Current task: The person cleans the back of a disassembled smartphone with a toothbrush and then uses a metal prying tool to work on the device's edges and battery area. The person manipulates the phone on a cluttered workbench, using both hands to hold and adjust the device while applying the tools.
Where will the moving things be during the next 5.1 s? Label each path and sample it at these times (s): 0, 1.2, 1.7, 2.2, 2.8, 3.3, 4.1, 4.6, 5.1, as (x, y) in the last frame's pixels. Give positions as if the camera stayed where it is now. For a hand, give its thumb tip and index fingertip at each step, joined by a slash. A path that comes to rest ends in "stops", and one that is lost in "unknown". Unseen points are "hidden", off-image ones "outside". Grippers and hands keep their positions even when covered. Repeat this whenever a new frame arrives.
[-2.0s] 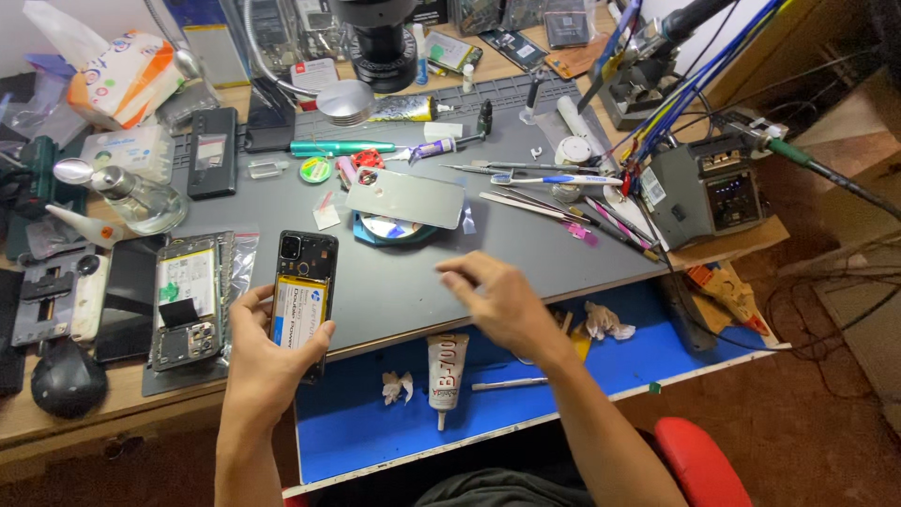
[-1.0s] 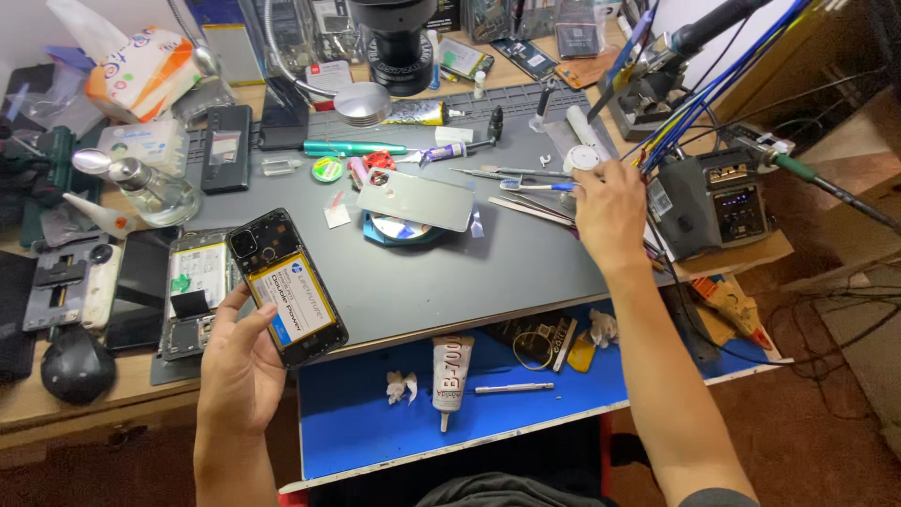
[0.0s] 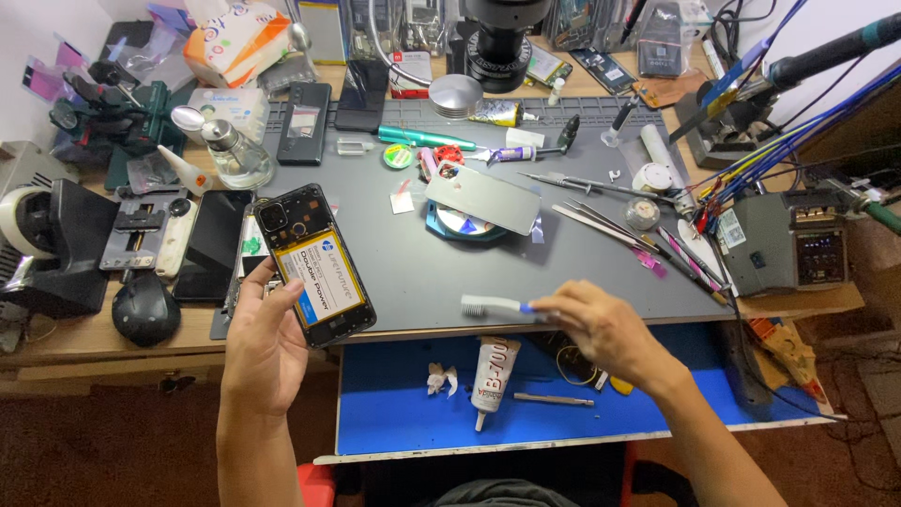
opened black smartphone with yellow-edged battery: (314, 266) (306, 263) (309, 255) (281, 254) (276, 253) (280, 251) (356, 260) (413, 280) (494, 301)
white and blue toothbrush: (527, 308) (477, 277) (443, 244) (405, 320) (387, 268) (410, 246) (474, 346) (582, 289) (600, 260)
left hand: (295, 280)/(280, 253) (287, 278)/(271, 248) (288, 274)/(274, 242) (258, 275)/(241, 238) (258, 275)/(235, 232) (262, 275)/(237, 233) (340, 275)/(323, 235) (400, 289)/(411, 270) (482, 328)/(494, 300)
right hand: (552, 319)/(532, 311) (501, 294)/(479, 281) (464, 268)/(441, 241) (450, 322)/(415, 316) (415, 282)/(389, 271) (433, 263)/(410, 249) (511, 354)/(477, 345) (606, 310)/(585, 284) (497, 354)/(517, 288)

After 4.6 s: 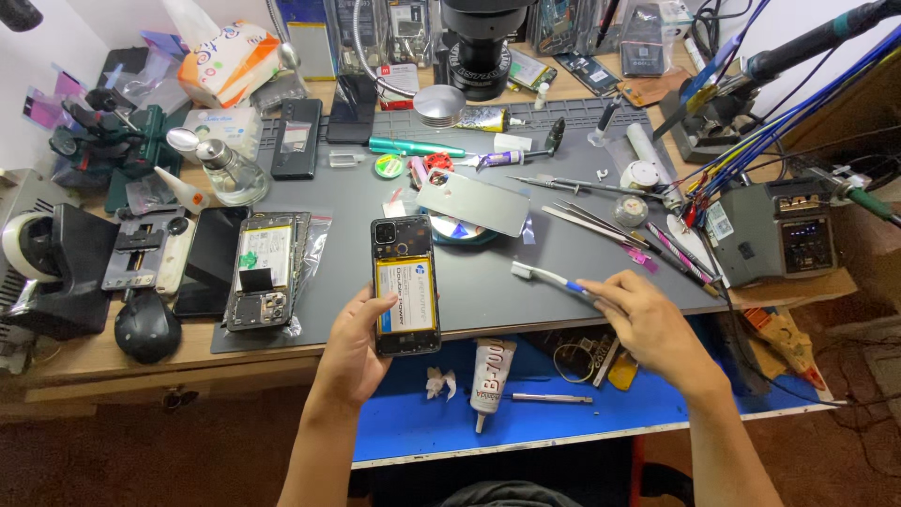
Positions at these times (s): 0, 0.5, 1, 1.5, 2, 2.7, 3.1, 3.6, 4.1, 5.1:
opened black smartphone with yellow-edged battery: (405, 286) (485, 303) (492, 300) (471, 301) (473, 300) (478, 300) (478, 300) (478, 300) (478, 300) (477, 288)
white and blue toothbrush: (574, 287) (590, 258) stops
metal prying tool with flat blades: (601, 187) (601, 187) (601, 187) (601, 187) (601, 187) (601, 187) (601, 187) (591, 188) (615, 201) (576, 326)
left hand: (393, 296)/(404, 276) (474, 330)/(486, 302) (417, 302)/(406, 272) (388, 291)/(400, 278) (422, 303)/(425, 277) (360, 279)/(367, 265) (382, 277)/(370, 263) (371, 276)/(368, 257) (393, 278)/(389, 257) (448, 341)/(413, 269)
right hand: (599, 307)/(577, 283) (489, 354)/(509, 289) (512, 351)/(509, 289) (506, 336)/(486, 277) (504, 339)/(486, 271) (608, 264)/(604, 240) (661, 258)/(659, 242) (617, 191)/(593, 182) (616, 216)/(616, 199) (577, 293)/(573, 253)

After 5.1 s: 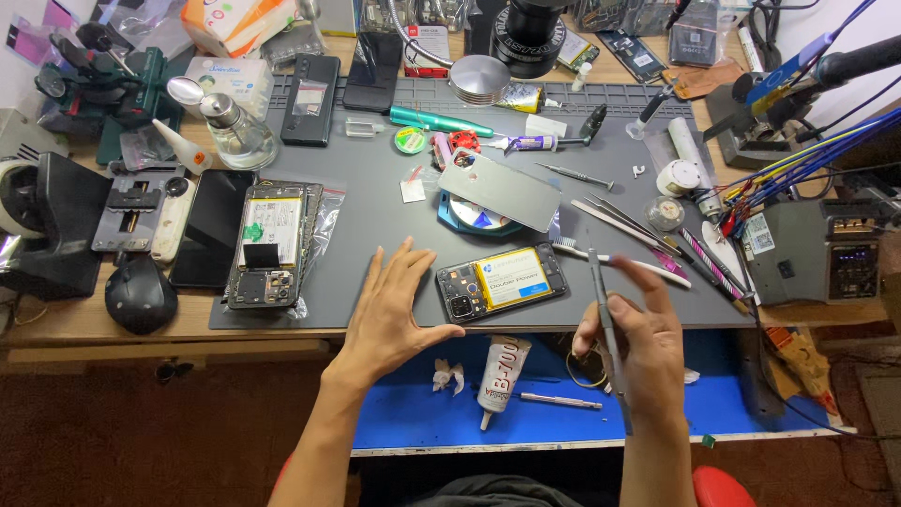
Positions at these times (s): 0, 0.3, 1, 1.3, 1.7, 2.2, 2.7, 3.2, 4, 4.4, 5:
metal prying tool with flat blades: (610, 338) (613, 319) (487, 366) (490, 364) (482, 366) (496, 361) (492, 359) (491, 360) (483, 353) (479, 342) (483, 340)
left hand: (464, 336)/(434, 256) (461, 329)/(434, 271) (458, 320)/(435, 271) (416, 279)/(424, 268) (422, 291)/(423, 302) (381, 256)/(390, 245) (460, 323)/(441, 267) (458, 319)/(439, 269) stops
right hand: (614, 302)/(611, 257) (569, 310)/(556, 295) (462, 337)/(461, 319) (463, 342)/(461, 318) (454, 350)/(447, 329) (470, 341)/(467, 314) (466, 335)/(461, 317) (464, 335)/(458, 314) (455, 332)/(451, 310) (454, 325)/(450, 302) (456, 324)/(453, 300)

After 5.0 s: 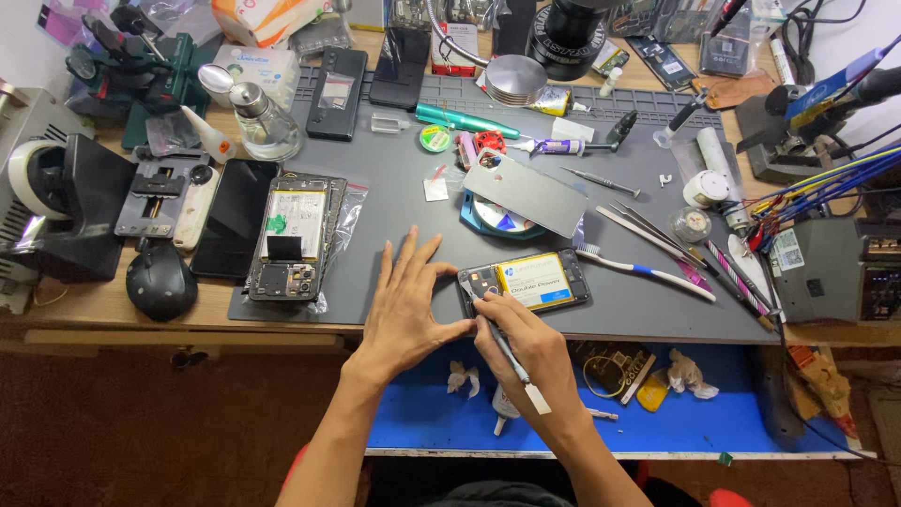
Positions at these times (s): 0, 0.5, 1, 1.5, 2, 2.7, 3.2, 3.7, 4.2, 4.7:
opened black smartphone with yellow-edged battery: (524, 286) (524, 287) (523, 288) (523, 287) (523, 287) (524, 287) (523, 287) (493, 300) (492, 297) (488, 293)
metal prying tool with flat blades: (504, 346) (506, 342) (505, 339) (505, 337) (507, 333) (504, 332) (517, 334) (620, 303) (572, 283) (556, 280)
left hand: (472, 323)/(455, 276) (472, 325)/(456, 276) (473, 324)/(455, 278) (472, 321)/(456, 278) (481, 331)/(456, 275) (472, 320)/(455, 278) (477, 325)/(457, 275) (440, 322)/(438, 266) (427, 276)/(411, 248) (460, 323)/(440, 246)
right hand: (478, 328)/(474, 304) (478, 324)/(472, 301) (477, 320)/(472, 299) (478, 318)/(471, 298) (478, 307)/(470, 292) (476, 315)/(470, 294) (487, 311)/(481, 291) (589, 291)/(589, 253) (566, 277)/(567, 260) (509, 274)/(483, 260)

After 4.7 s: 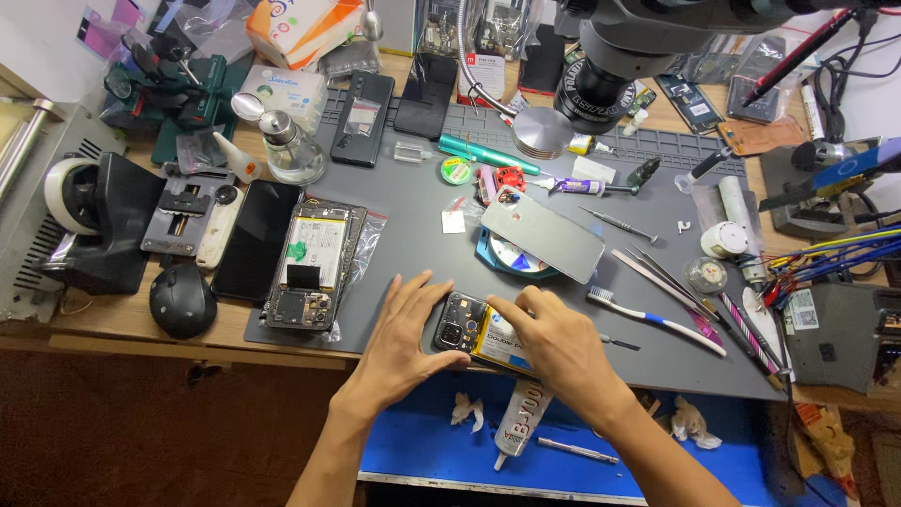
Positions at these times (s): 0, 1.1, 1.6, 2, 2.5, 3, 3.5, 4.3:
metal prying tool with flat blades: (566, 327) (563, 322) (563, 319) (556, 314) (554, 312) stops
right hand: (519, 316)/(494, 300) (526, 328)/(489, 298) (506, 318)/(473, 291) (495, 316)/(469, 290) (497, 315)/(467, 288) (490, 318)/(467, 289) (502, 308)/(476, 298) (502, 310)/(478, 299)

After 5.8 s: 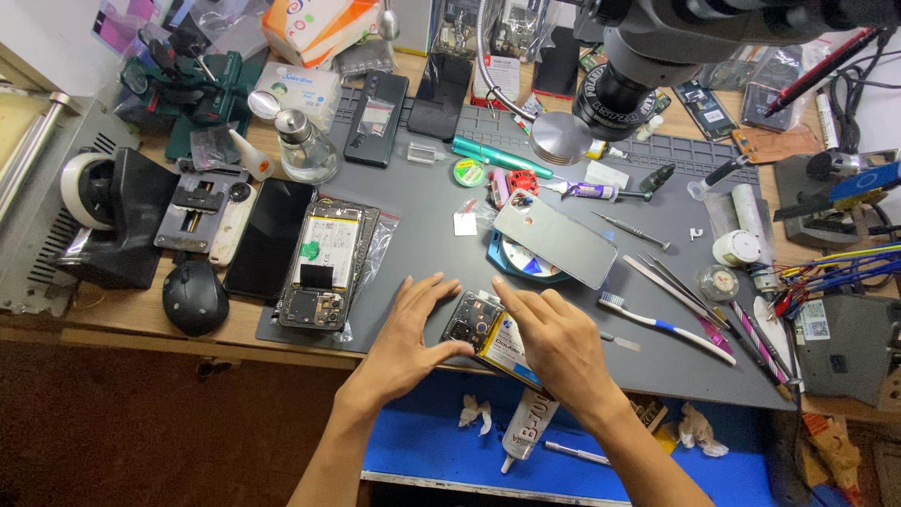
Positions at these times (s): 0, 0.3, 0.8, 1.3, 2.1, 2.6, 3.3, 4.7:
opened black smartphone with yellow-edged battery: (504, 339) (509, 345) (513, 345) (513, 345) (490, 352) (485, 340) (470, 328) (467, 327)
metal prying tool with flat blades: (566, 323) (587, 336) (581, 361) (613, 373) (548, 420) hidden hidden hidden
left hand: (474, 353)/(459, 285) (483, 297)/(458, 293) (498, 339)/(491, 325) (435, 348)/(427, 400) (476, 362)/(450, 321) (507, 367)/(471, 297) (503, 349)/(471, 290) (504, 350)/(475, 294)
right hand: (518, 312)/(496, 285) (538, 322)/(527, 309) (531, 356)/(527, 334) (551, 368)/(557, 338) (518, 418)/(523, 367) (581, 375)/(561, 334) (552, 358)/(529, 331) (552, 349)/(518, 315)

